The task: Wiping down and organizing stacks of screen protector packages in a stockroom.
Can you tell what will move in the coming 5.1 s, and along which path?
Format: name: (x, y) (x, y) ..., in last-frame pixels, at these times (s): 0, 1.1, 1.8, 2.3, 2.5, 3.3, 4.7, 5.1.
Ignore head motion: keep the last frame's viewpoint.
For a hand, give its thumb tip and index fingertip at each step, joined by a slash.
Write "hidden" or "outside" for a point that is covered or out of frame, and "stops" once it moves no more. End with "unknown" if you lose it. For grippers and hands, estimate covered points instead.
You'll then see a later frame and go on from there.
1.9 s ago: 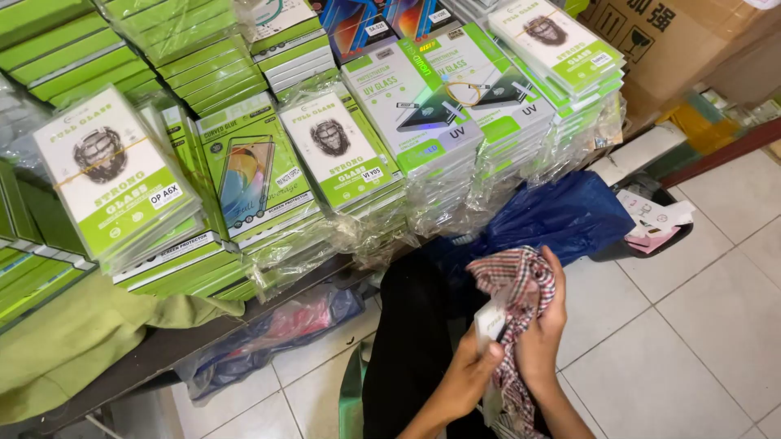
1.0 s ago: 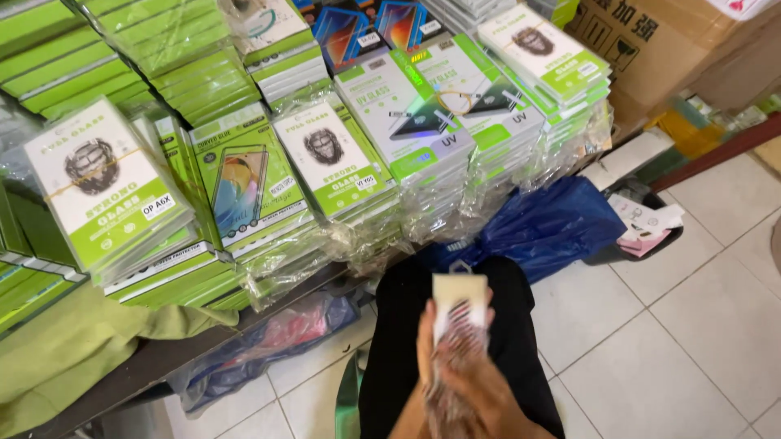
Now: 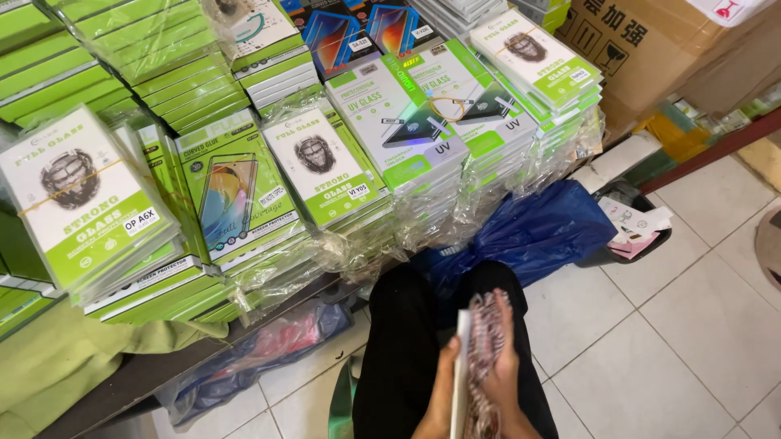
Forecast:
red and white checkered cloth: (484, 341) (569, 292) (472, 270) (487, 367) (525, 396) (487, 354) (431, 375) (439, 377)
white and green screen protector package: (461, 366) (472, 212) (412, 166) stops
white and green screen protector package: (320, 161) (320, 161) (308, 140) (424, 340) (458, 368) (432, 368) (461, 351) (463, 350)
left hand: (455, 342)/(483, 339) (360, 305)/(360, 288) (295, 194)/(304, 170) (449, 415)/(455, 413) outside/(460, 413) (388, 338)/(443, 326) (423, 340)/(463, 332) (427, 322)/(472, 322)
right hand: (466, 339)/(503, 299) (578, 226)/(575, 211) (492, 231)/(507, 206) (485, 356)/(462, 329) (506, 385)/(494, 343) (523, 318)/(514, 305) (434, 407)/(431, 357) (441, 414)/(435, 369)

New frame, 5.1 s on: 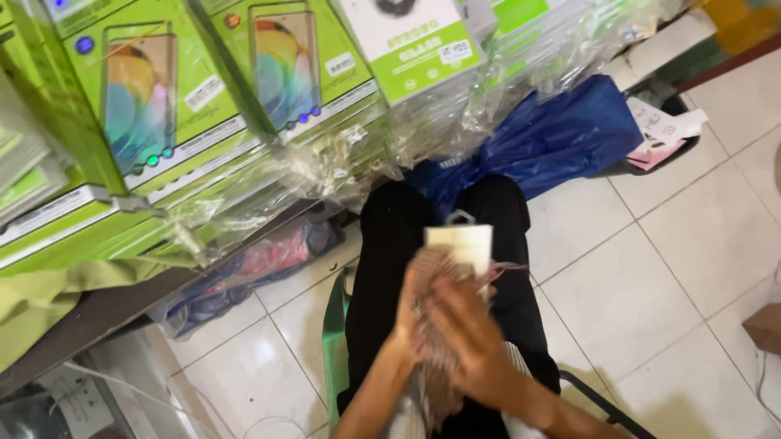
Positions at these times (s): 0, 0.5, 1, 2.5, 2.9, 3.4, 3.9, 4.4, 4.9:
red and white checkered cloth: (433, 307) (443, 294) (471, 277) (422, 298) (436, 306) (410, 308) (479, 260) (597, 262) (537, 277)
white and green screen protector package: (460, 274) (445, 276) (440, 278) (469, 258) (479, 271) (466, 266) (433, 270) (441, 281) (471, 243)
left hand: (423, 246)/(474, 247) (408, 245)/(451, 238) (409, 236)/(460, 233) (470, 282)/(447, 264) (463, 279)/(459, 261) (424, 263)/(452, 250) (394, 256)/(437, 250) (403, 275)/(430, 231) (434, 278)/(405, 223)
right hand: (432, 343)/(429, 301) (436, 310)/(428, 272) (468, 290)/(468, 250) (421, 340)/(430, 302) (449, 339)/(445, 306) (432, 332)/(418, 315) (471, 290)/(488, 253) (604, 269)/(641, 243) (505, 248)/(508, 213)

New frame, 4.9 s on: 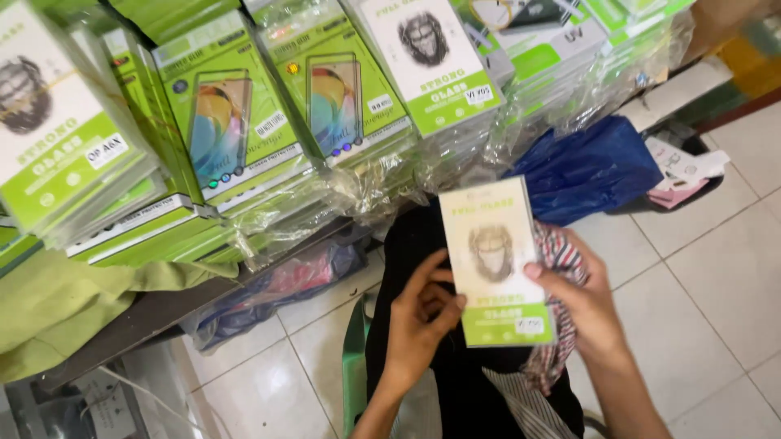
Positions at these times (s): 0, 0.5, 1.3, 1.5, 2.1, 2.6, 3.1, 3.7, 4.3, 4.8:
red and white checkered cloth: (559, 293) (533, 53) outside outside outside outside (403, 5) stops
white and green screen protector package: (495, 262) (430, 23) (420, 38) (406, 30) (344, 25) outside (319, 35) (274, 103) (471, 323) (484, 321)
yellow rubber band: (491, 15) (491, 15) (491, 15) (491, 15) (491, 15) (491, 15) (491, 15) (550, 3) (514, 292) (515, 314)
left hand: (460, 295)/(434, 243) (435, 69)/(403, 17) (410, 86)/(400, 75) (407, 78)/(397, 67) (359, 88)/(329, 49) (342, 74)/(316, 40) (327, 47)/(264, 19) (233, 145)/(205, 108) (450, 309)/(448, 293) (467, 305)/(458, 298)
right hand: (527, 268)/(530, 236) (492, 13)/outside outside outside outside outside (409, 16)/outside outside (500, 314)/(509, 260) (499, 325)/(512, 275)

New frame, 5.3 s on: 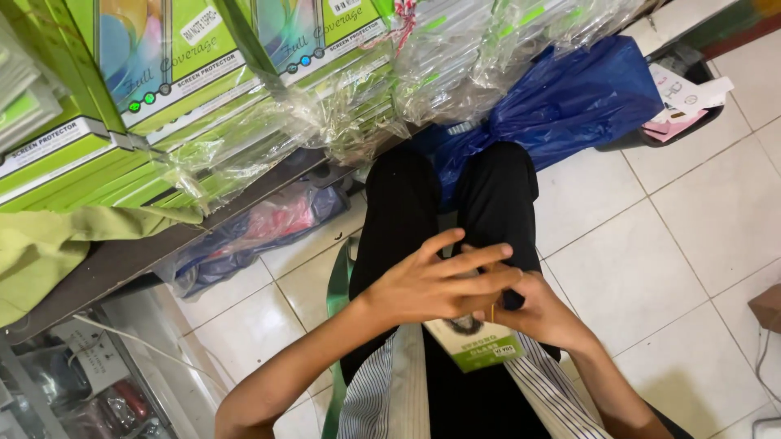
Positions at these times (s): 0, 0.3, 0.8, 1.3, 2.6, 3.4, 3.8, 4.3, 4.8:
white and green screen protector package: (470, 327) (479, 330) (485, 269) (281, 142) outside outside outside outside outside
yellow rubber band: (491, 310) (468, 317) (478, 269) (270, 136) outside (28, 5) outside outside outside
banded bundle of OP A6X screen protectors: (24, 79) (24, 79) (24, 79) (24, 79) (24, 79) outside outside (113, 71) (101, 88)
left hand: (464, 290)/(489, 278) (439, 256)/(461, 265) (432, 270)/(439, 255) (308, 241)/(302, 209) outside outside outside outside outside
right hand: (477, 314)/(469, 255) (499, 324)/(493, 261) (503, 269)/(533, 202) (385, 238)/(407, 110) outside outside outside outside outside

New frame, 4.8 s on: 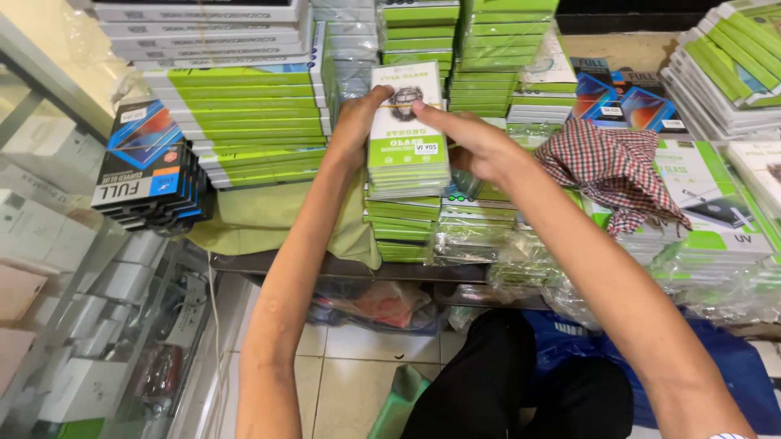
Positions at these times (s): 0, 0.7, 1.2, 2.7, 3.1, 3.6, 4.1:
white and green screen protector package: (406, 116) (285, 192) (269, 250) (358, 82) (342, 77) (356, 74) (349, 77)
yellow rubber band: (403, 106) (280, 174) (269, 241) (375, 148) (370, 145) (365, 142) (359, 139)
banded bundle of OP A6X screen protectors: (408, 185) (332, 300) (292, 340) (409, 72) (399, 65) (402, 65) (392, 76)
left hand: (388, 88)/(399, 100) (253, 250)/(268, 209) (245, 299)/(249, 255) (381, 159)/(324, 117) (386, 146)/(334, 111) (362, 153)/(329, 106) (388, 146)/(316, 105)
right hand: (418, 104)/(409, 123) (333, 198)/(324, 183) (324, 297)/(311, 271) (389, 51)/(364, 26) (378, 25)/(351, 18) (389, 26)/(368, 23) (385, 33)/(359, 33)

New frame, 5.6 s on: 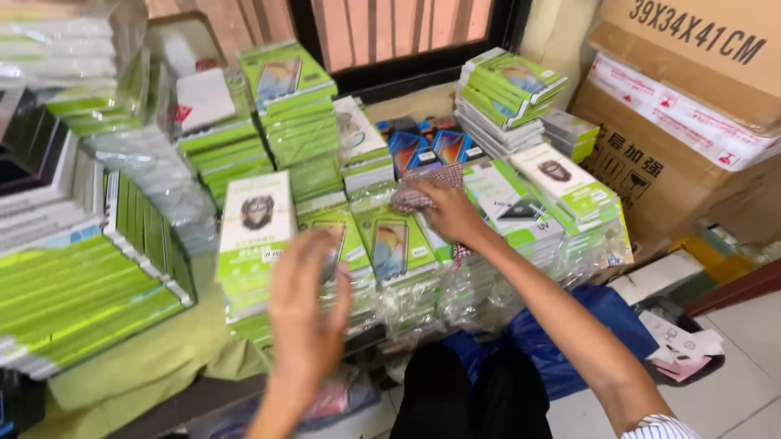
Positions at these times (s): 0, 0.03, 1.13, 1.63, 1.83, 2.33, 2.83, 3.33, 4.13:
red and white checkered cloth: (425, 190) (429, 188) (643, 310) (623, 160) (582, 158) (566, 126) (511, 152) (498, 146) (498, 146)
banded bundle of white and green screen protectors: (561, 180) (561, 180) (556, 144) (544, 166) (537, 154) (526, 109) (444, 141) (457, 163) (444, 182)
left hand: (339, 265)/(326, 236) (364, 271)/(357, 244) (550, 162)/(534, 106) (535, 158)/(486, 144) (540, 147)/(523, 150) (526, 120)/(507, 99) (443, 153)/(413, 131) (458, 187)/(433, 160) (428, 169)/(429, 167)
right hand: (423, 214)/(409, 184) (431, 208)/(416, 180) (695, 307)/(679, 291) (594, 131)/(608, 112) (553, 149)/(569, 133) (562, 125)/(579, 106) (518, 138)/(540, 119) (489, 170)/(494, 155) (454, 170)/(450, 159)

